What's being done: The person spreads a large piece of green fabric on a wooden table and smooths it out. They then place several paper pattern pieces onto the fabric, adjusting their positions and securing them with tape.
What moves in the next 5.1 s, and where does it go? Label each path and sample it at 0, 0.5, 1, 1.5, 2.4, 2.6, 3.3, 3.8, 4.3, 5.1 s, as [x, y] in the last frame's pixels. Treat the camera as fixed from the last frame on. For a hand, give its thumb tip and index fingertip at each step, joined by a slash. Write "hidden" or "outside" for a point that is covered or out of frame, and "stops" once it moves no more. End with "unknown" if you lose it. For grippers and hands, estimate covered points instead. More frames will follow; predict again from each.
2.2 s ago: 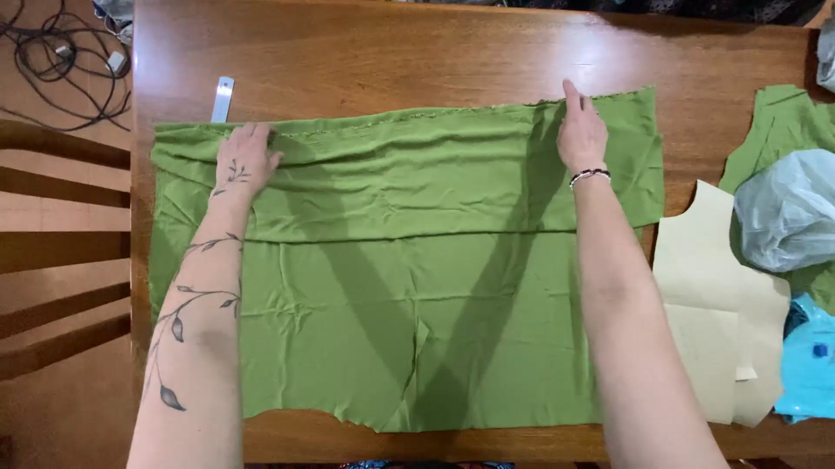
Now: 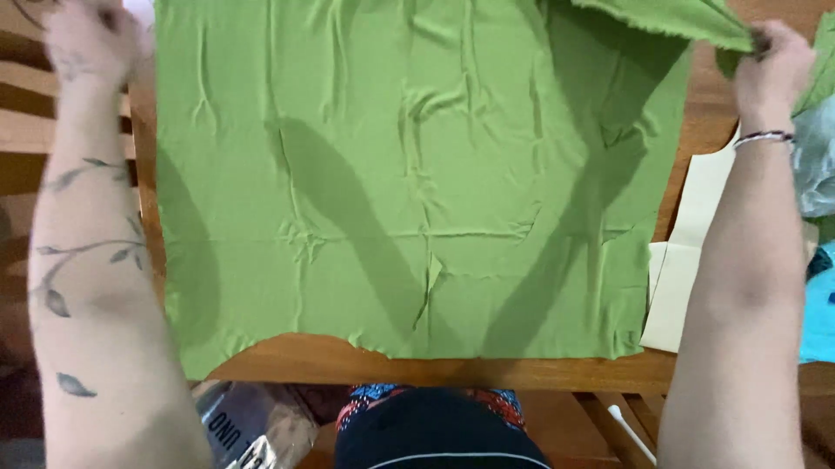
large green fabric: [417, 163] [409, 217] [409, 217] [421, 256] [428, 236] [445, 222] [426, 200] [416, 253] [420, 254] [403, 261]
left hand: [136, 28]/[144, 51] [270, 242]/[268, 240] [288, 322]/[258, 307] [277, 330]/[240, 318] [410, 336]/[375, 296] [459, 362]/[430, 303] [402, 354]/[404, 317] [209, 345]/[214, 322] [309, 319]/[283, 296] [380, 387]/[375, 361]
right hand: [755, 55]/[743, 34] [615, 191]/[621, 172] [567, 307]/[582, 289] [567, 318]/[581, 299] [489, 365]/[507, 351] [432, 392]/[436, 366] [506, 246]/[515, 240] [699, 343]/[701, 338] [647, 344]/[627, 335] [575, 348]/[584, 342]

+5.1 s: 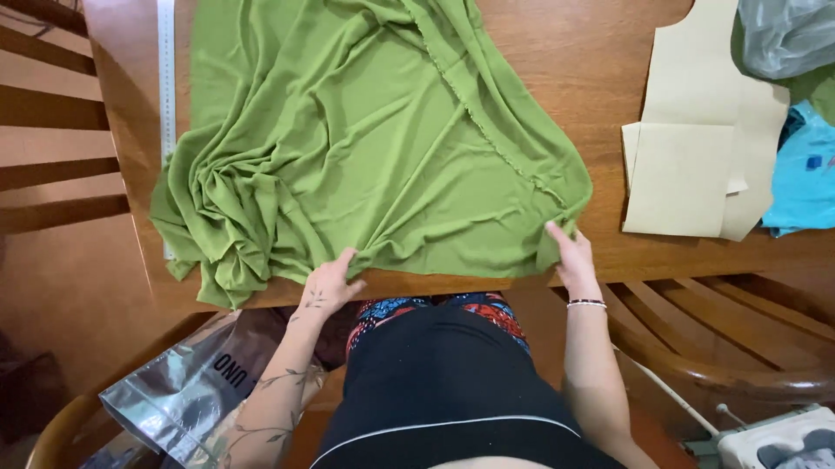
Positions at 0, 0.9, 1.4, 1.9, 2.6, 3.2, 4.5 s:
large green fabric: [365, 143] [368, 159] [342, 91] outside [481, 86] [452, 101] [429, 109]
left hand: [363, 284]/[356, 261] [136, 276]/[130, 260] unknown
right hand: [547, 224]/[558, 223] [569, 269]/[599, 258] [599, 43]/[593, 58] [832, 101]/outside [725, 196]/[746, 187] [625, 207]/[659, 192] [500, 242]/[514, 204]

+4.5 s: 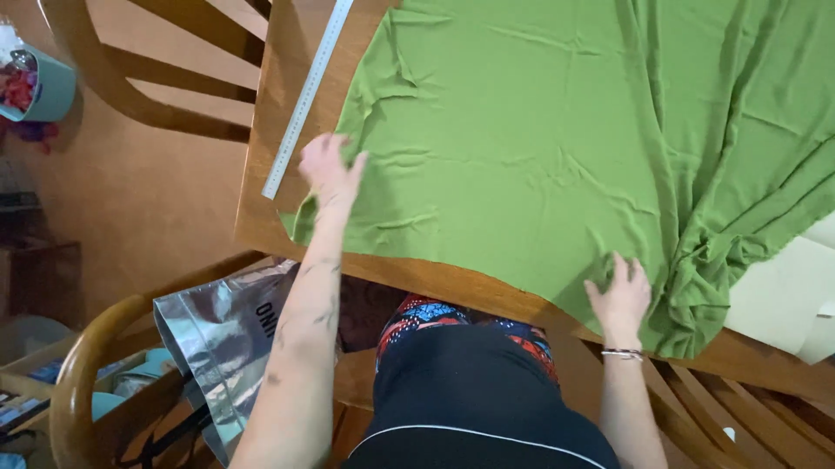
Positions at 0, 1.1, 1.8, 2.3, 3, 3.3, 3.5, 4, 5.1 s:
large green fabric: [561, 137] [555, 122] [538, 139] [540, 134] [551, 137] [593, 137] [607, 117] [589, 121] [554, 114]
left hand: [362, 156]/[349, 141] outside [322, 213]/[310, 210] [289, 155]/[283, 155] [269, 112]/[259, 101] [504, 93]/[512, 70] [655, 84]/[656, 72] [748, 105]/[756, 73] [690, 172]/[689, 149]
right hand: [587, 284]/[616, 253] [580, 277]/[610, 260] [576, 284]/[599, 261] [579, 293]/[603, 270] [598, 294]/[624, 280] [611, 294]/[619, 285] [618, 305]/[623, 297] [635, 330]/[651, 311] [770, 334]/[787, 359]

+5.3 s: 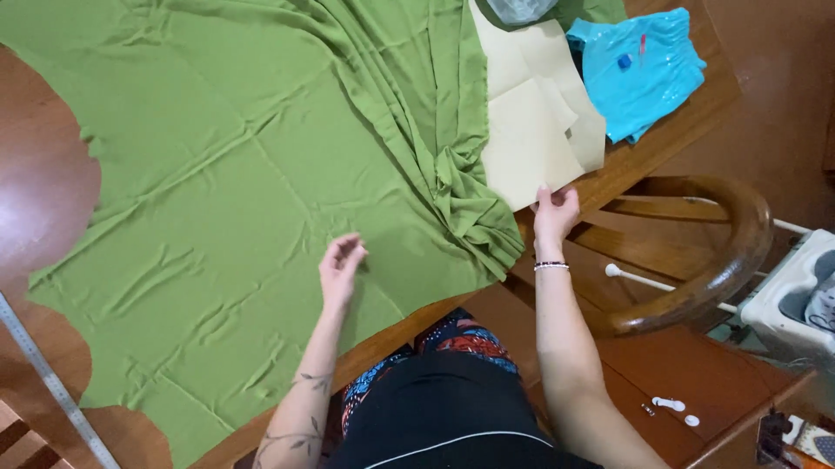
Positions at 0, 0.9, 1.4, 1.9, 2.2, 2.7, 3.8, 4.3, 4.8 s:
long beige paper pattern piece: [506, 91] [431, 104] [396, 119] [405, 114] stops
beige paper pattern piece with handwriting: hidden [532, 117] [550, 102] [324, 236] [227, 306] [223, 368] [235, 374] [212, 392] [208, 408]
left hand: [363, 250]/[357, 238] [428, 194]/[421, 185] [393, 210]/[362, 194] [320, 315]/[307, 279] [212, 358]/[198, 345] [180, 385]/[186, 357] [193, 408]/[171, 380] [205, 421]/[165, 405] [184, 432]/[166, 428]
right hand: [543, 188]/[552, 189] [512, 211]/[518, 212] [570, 141]/[577, 137] [386, 257]/[393, 248] [339, 344]/[341, 314] [280, 321]/[251, 301] [244, 333]/[250, 283] [255, 369]/[244, 335] [252, 380]/[245, 359]

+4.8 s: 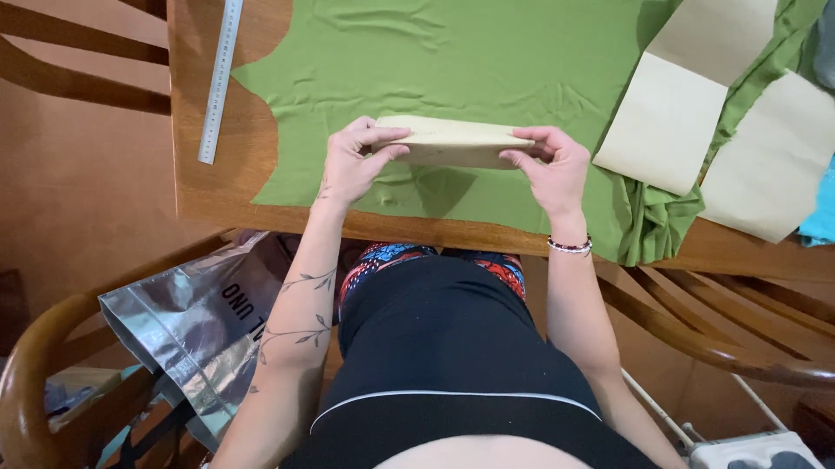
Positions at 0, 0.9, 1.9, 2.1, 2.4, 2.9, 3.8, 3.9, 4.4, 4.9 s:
beige paper pattern piece with handwriting: [457, 142] [461, 170] [423, 130] [404, 100] [378, 86] [380, 69] [381, 53] stops
left hand: [405, 148]/[405, 129] [414, 191]/[396, 92] [352, 177]/[345, 176] [340, 162]/[335, 170] [323, 157]/[311, 156] [317, 148]/[304, 141] [315, 123]/[306, 134] [317, 124]/[308, 132] [313, 121]/[301, 130] [344, 169]/[342, 168]
right hand: [499, 152]/[517, 129] [511, 138]/[543, 100] [488, 64]/[503, 56] [460, 19]/[469, 5] outside outside outside outside outside [527, 162]/[527, 157]

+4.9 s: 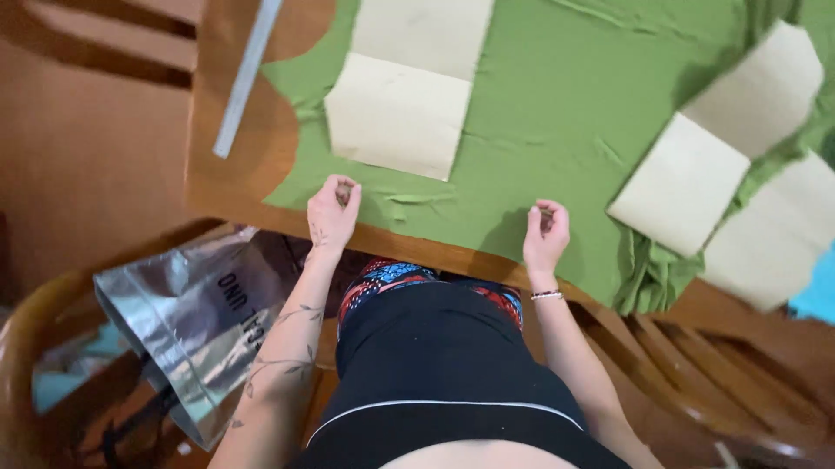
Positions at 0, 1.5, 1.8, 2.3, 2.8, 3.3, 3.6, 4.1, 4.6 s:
beige paper pattern piece with handwriting: [408, 68] [408, 68] [413, 72] [414, 93] [390, 117] [391, 127] [387, 128] [388, 135] [386, 136]
left hand: [356, 188]/[354, 187] [378, 202]/[372, 193] [344, 144]/[333, 135] [348, 128]/[326, 115] [328, 177]/[306, 164] [315, 195]/[299, 189] [306, 204]/[292, 198] [299, 214]/[289, 207] [328, 201]/[327, 195]
right hand: [538, 209]/[539, 205] [498, 123]/[500, 116] [469, 123]/[476, 116] [460, 135]/[469, 115] [427, 182]/[438, 166] [427, 191]/[435, 176] [426, 189]/[435, 171] [424, 196]/[423, 180] [425, 198]/[422, 178]

